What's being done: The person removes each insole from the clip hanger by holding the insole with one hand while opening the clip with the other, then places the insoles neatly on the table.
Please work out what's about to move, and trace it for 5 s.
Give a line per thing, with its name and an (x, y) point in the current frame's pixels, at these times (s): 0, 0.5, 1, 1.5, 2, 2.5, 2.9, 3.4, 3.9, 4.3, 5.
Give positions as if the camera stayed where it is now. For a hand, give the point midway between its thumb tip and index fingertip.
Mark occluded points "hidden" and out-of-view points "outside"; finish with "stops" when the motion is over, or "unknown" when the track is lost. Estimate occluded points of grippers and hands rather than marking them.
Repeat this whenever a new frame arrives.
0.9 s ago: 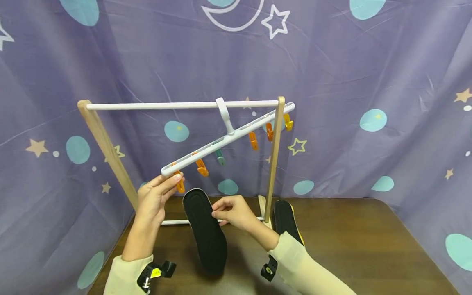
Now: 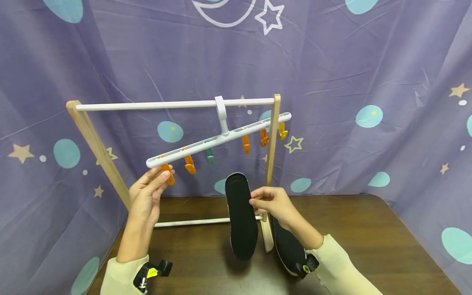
black insole: (241, 216) (270, 210) (288, 216) (291, 225) (288, 231) (288, 235) stops
right hand: (245, 201) (274, 195) (289, 199) (290, 206) (288, 212) (288, 217) (288, 218) (288, 219) stops

